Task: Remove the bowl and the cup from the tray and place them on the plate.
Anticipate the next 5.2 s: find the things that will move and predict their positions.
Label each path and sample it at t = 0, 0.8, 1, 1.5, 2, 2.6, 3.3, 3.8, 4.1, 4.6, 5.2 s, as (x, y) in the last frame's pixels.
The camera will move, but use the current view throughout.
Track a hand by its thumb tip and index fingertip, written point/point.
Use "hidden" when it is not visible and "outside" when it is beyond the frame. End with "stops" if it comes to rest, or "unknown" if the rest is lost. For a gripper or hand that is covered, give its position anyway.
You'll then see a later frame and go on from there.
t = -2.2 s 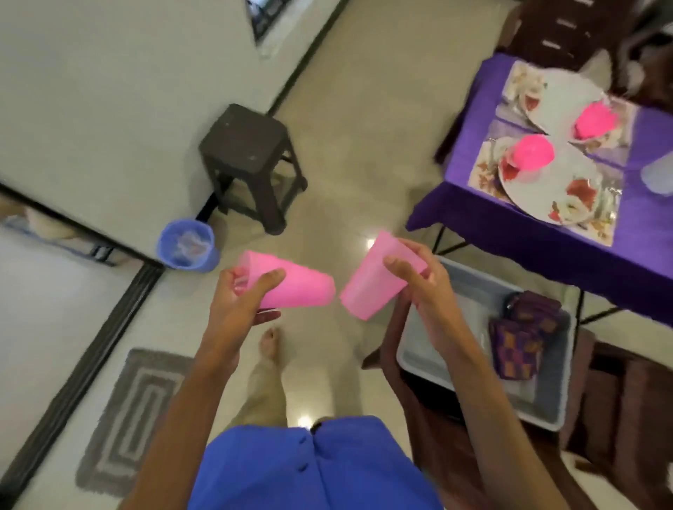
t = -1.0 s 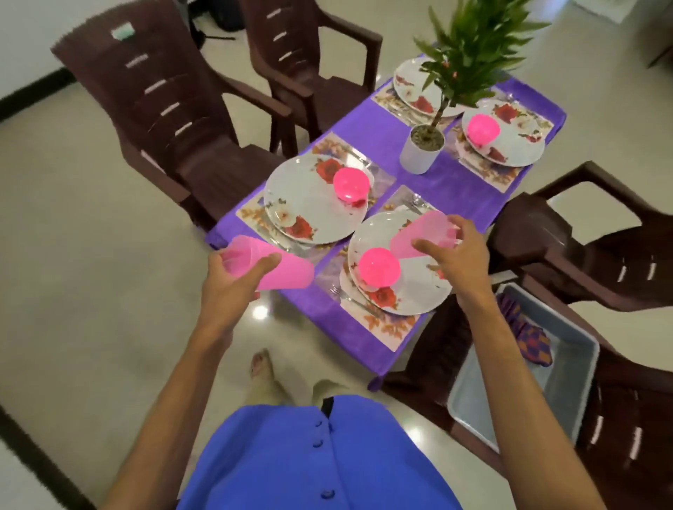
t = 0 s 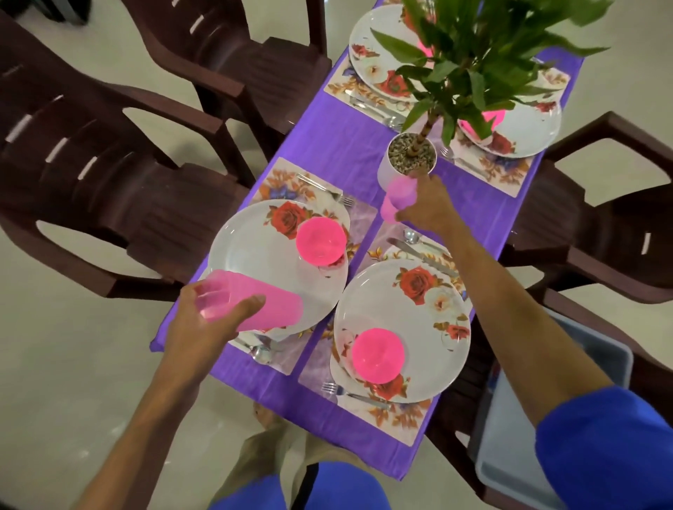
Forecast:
translucent pink tumbler: (256, 302) (282, 351) (276, 338) (323, 359) (285, 367) stops
translucent pink tumbler: hidden hidden hidden (99, 428) (50, 476) outside outside outside outside outside outside
left hand: (259, 298)/(214, 276) (277, 341)/(256, 322) (219, 319)/(209, 324) (61, 422)/(52, 414) (5, 481)/outside outside outside outside outside outside outside
right hand: (396, 219)/(414, 177) (261, 406)/(263, 327) (268, 379)/(277, 317) (299, 389)/(334, 338) (264, 395)/(288, 352) outside/(6, 485) outside outside outside outside outside

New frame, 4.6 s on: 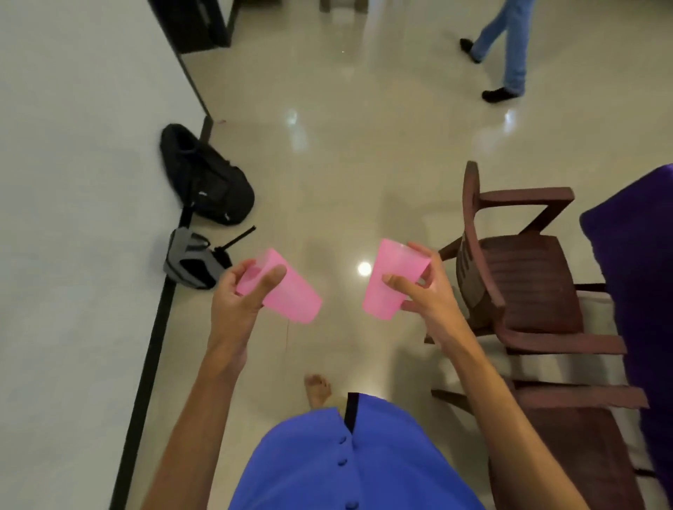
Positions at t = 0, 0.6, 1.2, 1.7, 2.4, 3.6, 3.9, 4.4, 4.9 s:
translucent pink tumbler: (394, 278) (450, 77) (614, 52) outside outside outside outside outside outside
translucent pink tumbler: (282, 287) (379, 60) (574, 7) outside outside outside outside outside outside
left hand: (278, 273)/(254, 258) (394, 4)/(382, 20) outside outside outside outside outside outside outside
right hand: (388, 280)/(410, 245) (465, 41)/(480, 55) (637, 13)/(648, 36) outside outside outside outside outside outside

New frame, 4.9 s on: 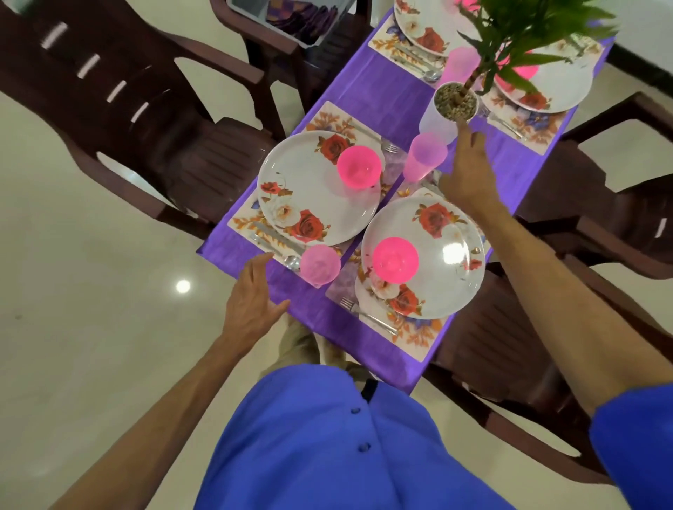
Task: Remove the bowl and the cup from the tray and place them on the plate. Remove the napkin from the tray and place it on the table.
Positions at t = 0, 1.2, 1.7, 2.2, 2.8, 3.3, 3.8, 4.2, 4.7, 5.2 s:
folded checkered napkin: hidden hidden hidden hidden (318, 27) (318, 27) (318, 27) (318, 27) (317, 8) outside
left hand: (294, 304)/(270, 259) outside outside outside outside outside outside outside (290, 5)/(301, 15) outside
right hand: (445, 179)/(461, 123) (41, 286)/(52, 274) outside outside outside outside outside outside/(300, 11) outside/(314, 12) outside

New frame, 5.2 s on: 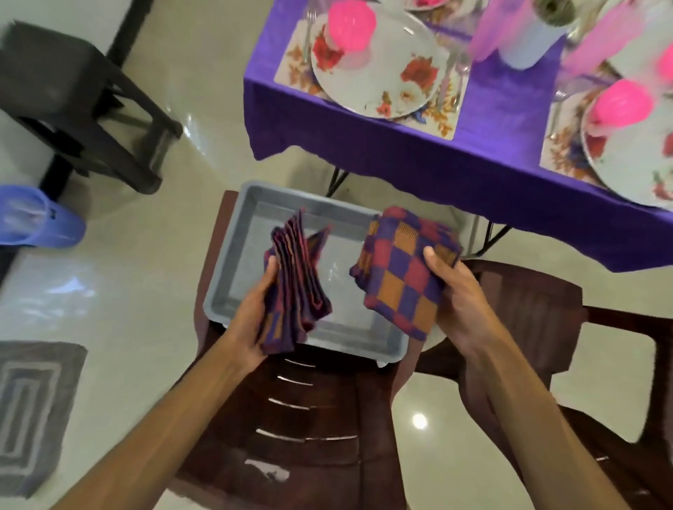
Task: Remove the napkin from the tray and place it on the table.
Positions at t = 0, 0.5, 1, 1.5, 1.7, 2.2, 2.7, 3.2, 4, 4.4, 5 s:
folded checkered napkin: (408, 271) (319, 479) outside (463, 313) (509, 189) (484, 107) stops
folded checkered napkin: hidden hidden hidden (309, 297) (317, 218) (336, 186) (396, 164) (512, 172) (540, 124) (548, 109) (539, 126)
folded checkered napkin: hidden hidden hidden hidden hidden hidden hidden hidden (424, 174) (416, 180) (458, 199)
left hand: (279, 265)/(312, 281) (248, 435)/(282, 408) outside/(263, 457) (292, 289)/(288, 265) (300, 211)/(295, 194) (323, 171)/(314, 161) (379, 146)/(381, 142) (484, 163)/(484, 163) (414, 156)/(411, 155) (406, 164)/(404, 161) (441, 172)/(444, 180)
right hand: (422, 256)/(410, 246) (338, 461)/(366, 436) outside/(384, 496) (483, 334)/(475, 307) (530, 179)/(527, 173) (492, 126)/(497, 114) (483, 100)/(475, 105) (510, 182)/(500, 181) (551, 139)/(555, 132) (558, 141)/(565, 134) (514, 175)/(492, 177)

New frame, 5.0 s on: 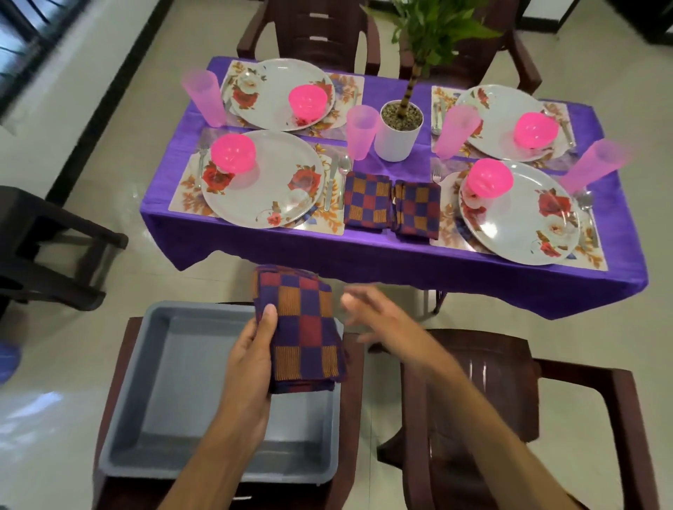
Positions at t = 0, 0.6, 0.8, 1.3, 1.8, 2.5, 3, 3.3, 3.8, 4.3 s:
folded checkered napkin: (300, 328) outside hidden outside outside outside outside outside outside outside
left hand: (269, 309)/(288, 308) outside unknown
right hand: (347, 297)/(342, 292) outside unknown

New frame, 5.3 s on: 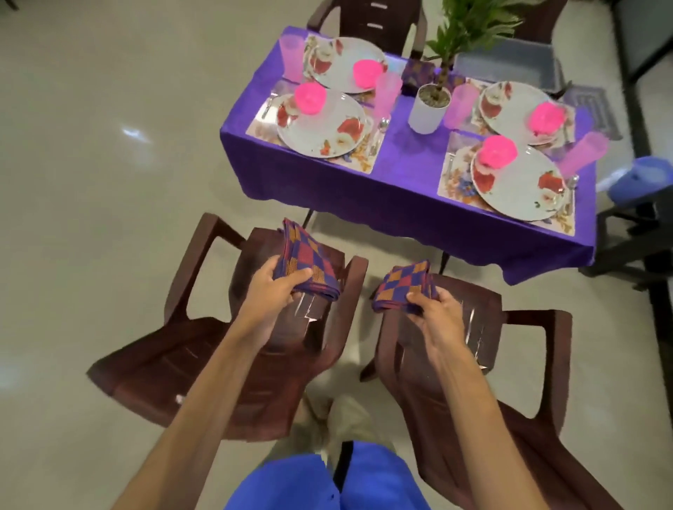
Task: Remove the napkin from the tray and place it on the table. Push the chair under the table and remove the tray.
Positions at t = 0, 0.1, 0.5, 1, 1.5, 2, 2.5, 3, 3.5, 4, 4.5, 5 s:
folded checkered napkin: (405, 287) (403, 270) (430, 178) (435, 164) stops
folded checkered napkin: (307, 261) (314, 246) (384, 176) (390, 156) (401, 154) stops
brown plastic armchair: (247, 336) (247, 336) (247, 336) (247, 336) (247, 336) (247, 336) (247, 336) (247, 336) (247, 336) (189, 346) (205, 340) (197, 341)
left hand: (309, 268)/(303, 257) (316, 259)/(313, 246) (378, 170)/(377, 167) (379, 161)/(373, 154) (388, 155)/(386, 150) (388, 156)/(377, 145) (311, 248)/(315, 240) outside outside (91, 376)/(116, 365) (90, 355)/(120, 340) (87, 362)/(111, 348)
right hand: (409, 297)/(416, 284) (408, 274)/(415, 266) (440, 177)/(442, 172) (440, 179)/(442, 178) (447, 177)/(447, 172) (451, 176)/(459, 174) (371, 247)/(367, 248) (59, 428)/(61, 416) (33, 386)/(41, 378) (267, 437)/(269, 441) (264, 418)/(275, 406) (267, 417)/(276, 401)

